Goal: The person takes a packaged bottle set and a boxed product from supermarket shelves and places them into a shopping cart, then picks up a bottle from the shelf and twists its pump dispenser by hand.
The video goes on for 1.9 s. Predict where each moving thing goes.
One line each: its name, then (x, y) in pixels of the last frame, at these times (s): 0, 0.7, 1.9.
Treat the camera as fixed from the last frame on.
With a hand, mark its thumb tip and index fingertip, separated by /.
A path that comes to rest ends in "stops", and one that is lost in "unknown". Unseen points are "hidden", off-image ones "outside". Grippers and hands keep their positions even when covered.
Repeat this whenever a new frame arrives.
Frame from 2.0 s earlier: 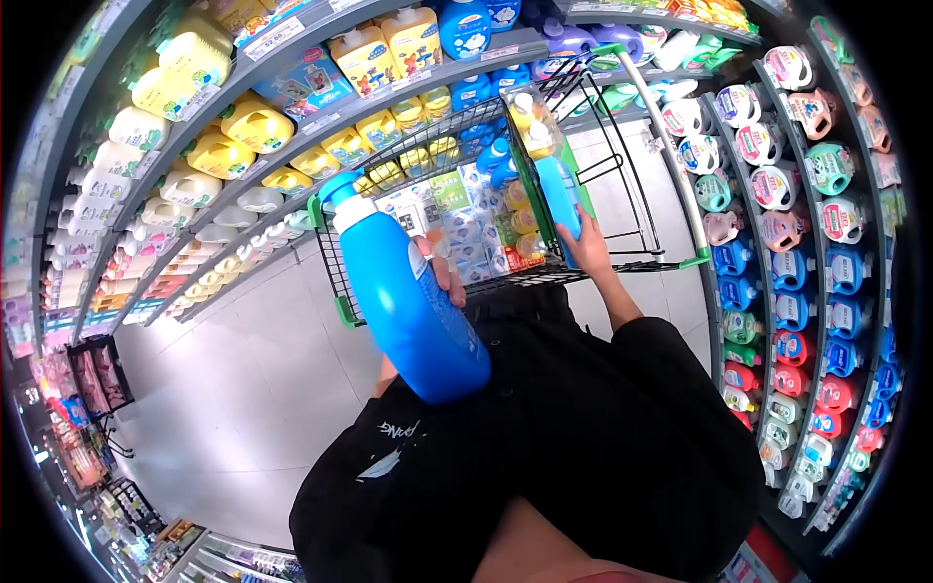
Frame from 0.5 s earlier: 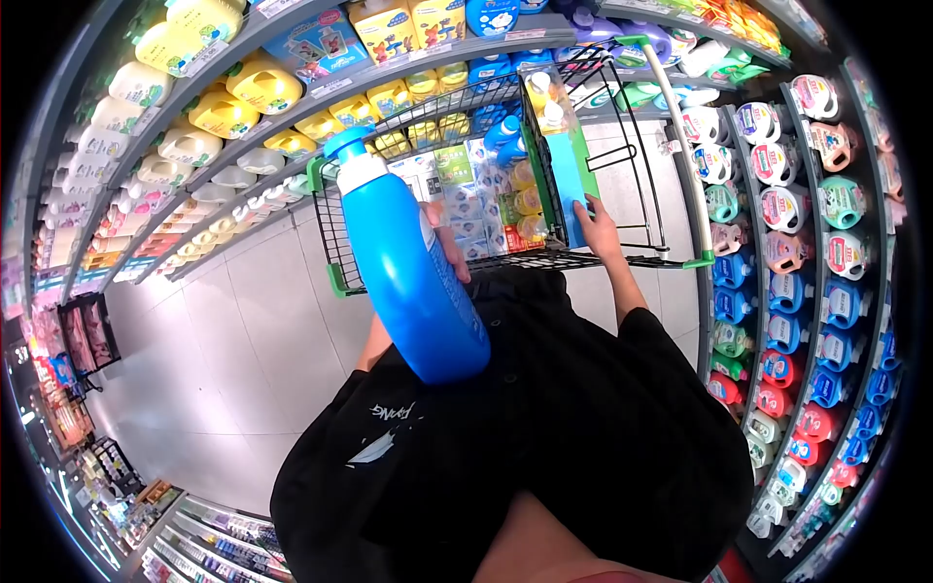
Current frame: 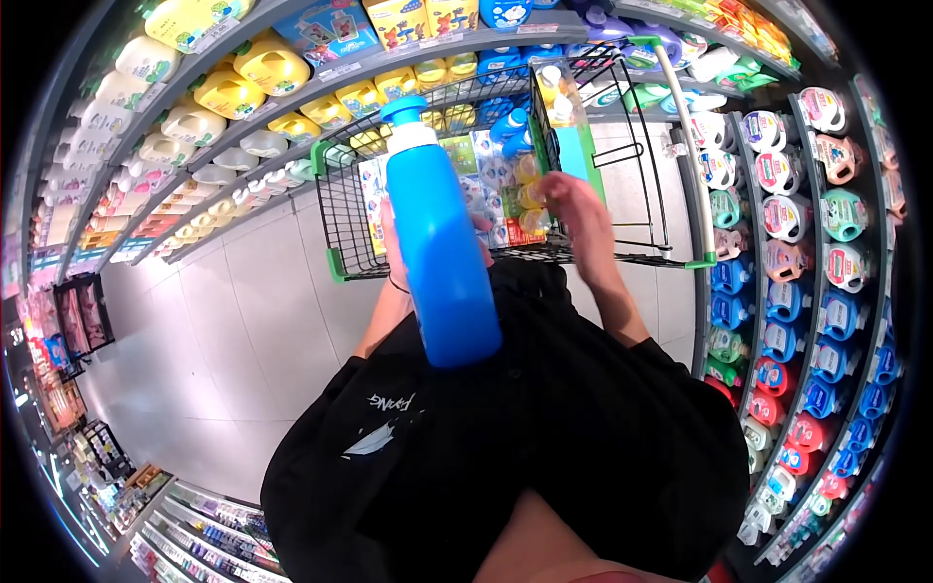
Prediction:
blue Doraemon pump bottle: (439, 240) (509, 231) (502, 230)
left hand: (377, 198)/(464, 194) (502, 264)/(465, 182) (561, 339)/(550, 300)
right hand: (576, 188)/(550, 177) (548, 190)/(489, 181) (495, 209)/(440, 231)

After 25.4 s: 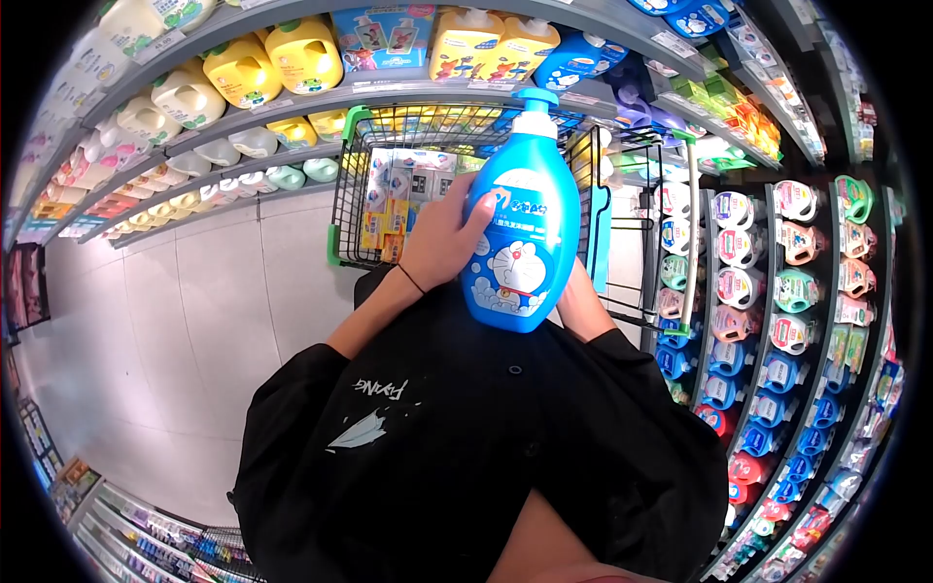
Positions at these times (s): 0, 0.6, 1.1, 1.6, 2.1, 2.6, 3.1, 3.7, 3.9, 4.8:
blue Doraemon pump bottle: (522, 226) (492, 237) (441, 277) (479, 301) (472, 327) (465, 310) (413, 247) (505, 192) (512, 182) (522, 163)
left hand: (489, 197)/(480, 180) (454, 217)/(443, 196) (400, 218)/(401, 213) (465, 242)/(475, 228) (471, 278)/(464, 265) (464, 256)/(453, 254) (402, 180)/(400, 191) (507, 202)/(508, 171) (515, 197)/(516, 172) (517, 177)/(515, 161)

